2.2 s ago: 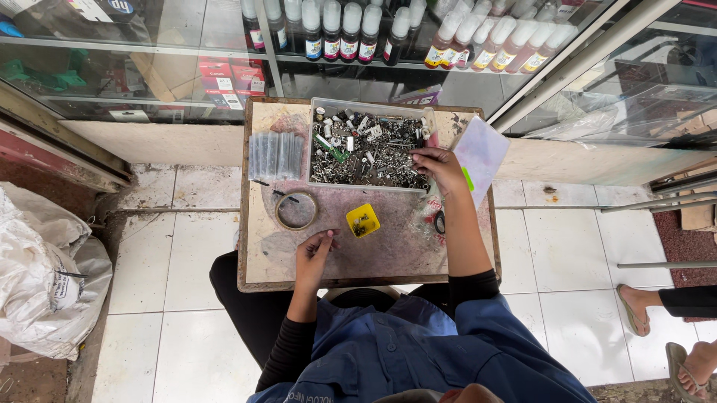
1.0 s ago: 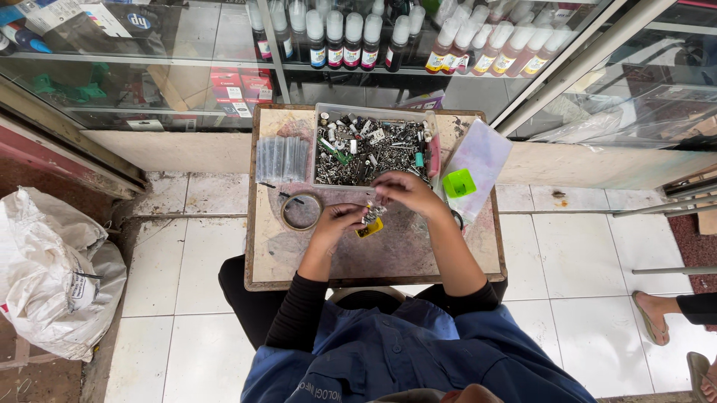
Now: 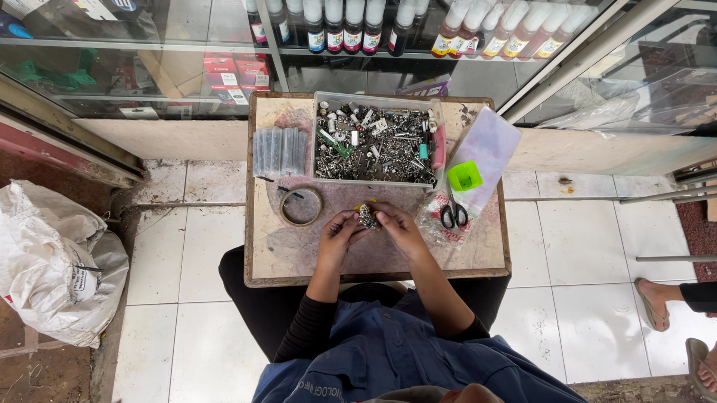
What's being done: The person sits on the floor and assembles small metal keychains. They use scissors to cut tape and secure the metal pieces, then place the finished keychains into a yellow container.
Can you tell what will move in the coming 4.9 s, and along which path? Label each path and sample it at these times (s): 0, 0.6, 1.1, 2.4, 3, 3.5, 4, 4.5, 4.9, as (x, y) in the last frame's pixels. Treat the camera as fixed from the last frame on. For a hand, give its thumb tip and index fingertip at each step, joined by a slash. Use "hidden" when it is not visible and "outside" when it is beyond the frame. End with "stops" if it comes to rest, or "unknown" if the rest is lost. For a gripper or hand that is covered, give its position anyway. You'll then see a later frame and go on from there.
clump of small metal pieces: (366, 217) (366, 221) (368, 222) (362, 232) (356, 225) stops
right hand: (375, 211)/(367, 204) (370, 216)/(366, 213) (376, 208)/(375, 201) (362, 218)/(360, 217) (373, 210)/(372, 204) (360, 222)/(357, 217) (363, 221)/(362, 212) stops

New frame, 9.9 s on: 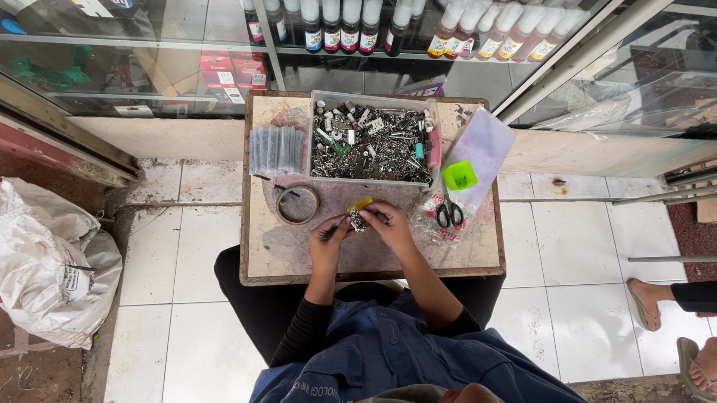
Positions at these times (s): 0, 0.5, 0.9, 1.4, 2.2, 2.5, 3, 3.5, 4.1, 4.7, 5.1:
clump of small metal pieces: (357, 221) (360, 222) (357, 224) (358, 230) (365, 235) (358, 224) (359, 224) (357, 223) (360, 225) (362, 221) (347, 218)
left hand: (350, 217)/(349, 214) (353, 220)/(353, 217) (349, 219)/(349, 217) (354, 224)/(355, 221) (359, 230)/(361, 228) (350, 221)/(351, 218) (352, 220)/(351, 217) (351, 219)/(350, 216) (354, 220)/(354, 217) (354, 218)/(354, 216) (334, 215)/(335, 214)
right hand: (360, 210)/(360, 211) (365, 211)/(364, 210) (366, 206)/(363, 197) (363, 226)/(360, 223) (372, 219)/(375, 220) (366, 212)/(364, 205) (358, 221)/(360, 221) (360, 214)/(358, 221) (361, 212)/(364, 224) (363, 212)/(361, 214) (379, 208)/(373, 200)

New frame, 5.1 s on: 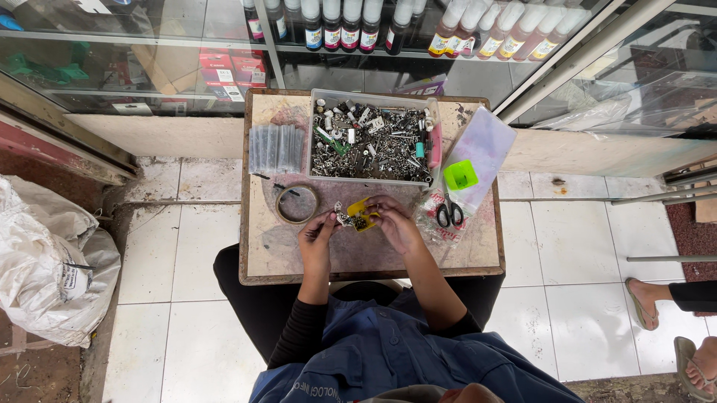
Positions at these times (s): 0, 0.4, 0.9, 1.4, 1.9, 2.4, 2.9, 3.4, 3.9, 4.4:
right hand: (378, 208)/(372, 200) (361, 216)/(361, 218) (364, 210)/(354, 204) (354, 220)/(355, 220) (365, 211)/(358, 202) (383, 201)/(359, 193) (350, 218)/(353, 212) (359, 209)/(357, 207) (395, 193)/(366, 187) (367, 210)/(358, 198)

